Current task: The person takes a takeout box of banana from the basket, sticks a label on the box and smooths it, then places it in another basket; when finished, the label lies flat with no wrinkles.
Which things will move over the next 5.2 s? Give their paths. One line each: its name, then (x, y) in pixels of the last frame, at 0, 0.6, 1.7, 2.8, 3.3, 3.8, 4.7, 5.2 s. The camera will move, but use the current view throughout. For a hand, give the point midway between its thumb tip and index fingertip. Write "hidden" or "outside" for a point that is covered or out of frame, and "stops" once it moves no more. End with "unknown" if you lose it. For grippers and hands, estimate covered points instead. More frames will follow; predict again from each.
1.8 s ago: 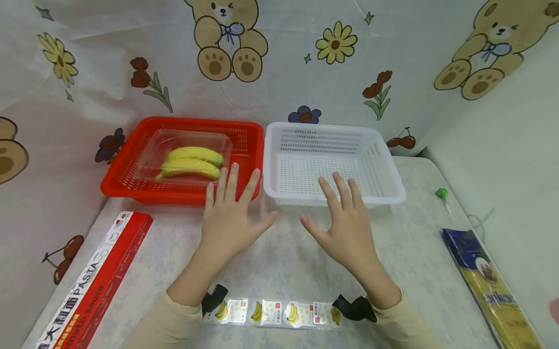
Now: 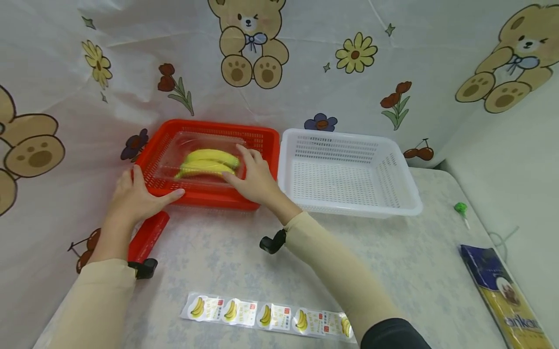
clear plastic box of bananas: (204, 160) (205, 160) (206, 160) (237, 143) (268, 152) (285, 165) (302, 207) (313, 232)
left hand: (158, 178) (159, 178) (159, 179) (160, 179) (166, 172) (225, 156) (263, 202) (273, 231)
right hand: (232, 158) (231, 155) (234, 150) (276, 133) (312, 144) (333, 160) (357, 207) (366, 237)

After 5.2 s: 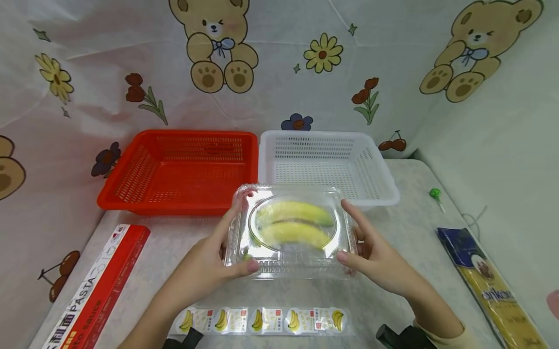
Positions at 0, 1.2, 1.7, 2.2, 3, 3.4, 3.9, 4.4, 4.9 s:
clear plastic box of bananas: (293, 230) (316, 251) (325, 245) (328, 244) stops
left hand: (252, 233) (285, 253) (298, 246) (302, 244) (322, 290) (327, 323) (327, 325) (328, 322) (329, 319)
right hand: (345, 230) (366, 253) (374, 246) (377, 243) (377, 278) (355, 317) (344, 323) (341, 322) (340, 318)

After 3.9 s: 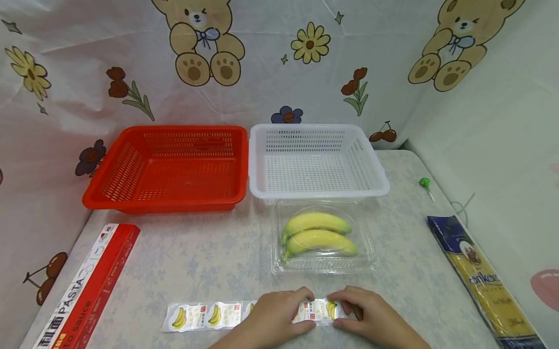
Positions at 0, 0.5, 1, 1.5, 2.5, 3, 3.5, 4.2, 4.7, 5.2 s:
white banana label sticker: (324, 310) (323, 309) (323, 305) (321, 304) (322, 301) (322, 298) (324, 266) (326, 224) stops
left hand: (319, 316) (321, 313) (321, 311) (319, 309) (321, 302) (322, 300) (325, 267) (325, 220) (323, 216) (321, 217)
right hand: (336, 314) (333, 312) (332, 309) (330, 311) (332, 305) (339, 298) (339, 266) (340, 224) (337, 218) (334, 219)

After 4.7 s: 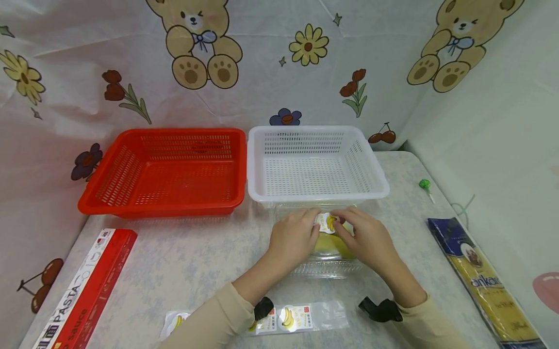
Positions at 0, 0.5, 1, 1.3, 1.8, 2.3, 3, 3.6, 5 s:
clear plastic box of bananas: (321, 239) (321, 239) (321, 239) (321, 239) (321, 239) (321, 239) (321, 239) (321, 240) (302, 257)
white banana label sticker: (327, 223) (325, 224) (323, 225) (323, 225) (322, 225) (323, 224) (322, 224) (321, 224) (303, 240)
left hand: (323, 219) (320, 220) (314, 225) (315, 225) (312, 229) (312, 226) (295, 232) (295, 237) (267, 255)
right hand: (336, 221) (334, 222) (341, 226) (340, 227) (341, 227) (344, 222) (378, 183) (377, 175) unknown

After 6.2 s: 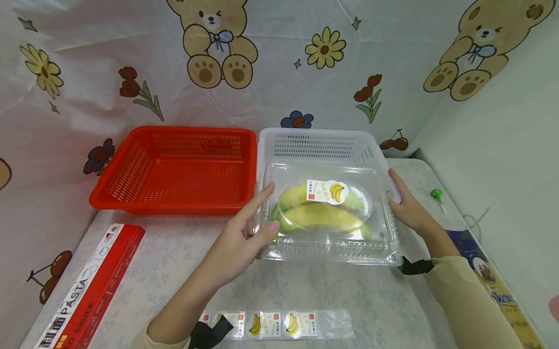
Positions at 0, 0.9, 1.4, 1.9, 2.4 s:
clear plastic box of bananas: (325, 210) (321, 158) (326, 159) (323, 168) (321, 172)
white banana label sticker: (328, 192) (321, 137) (329, 141) (329, 152) (328, 155)
left hand: (280, 206) (290, 144) (302, 142) (308, 149) (306, 153)

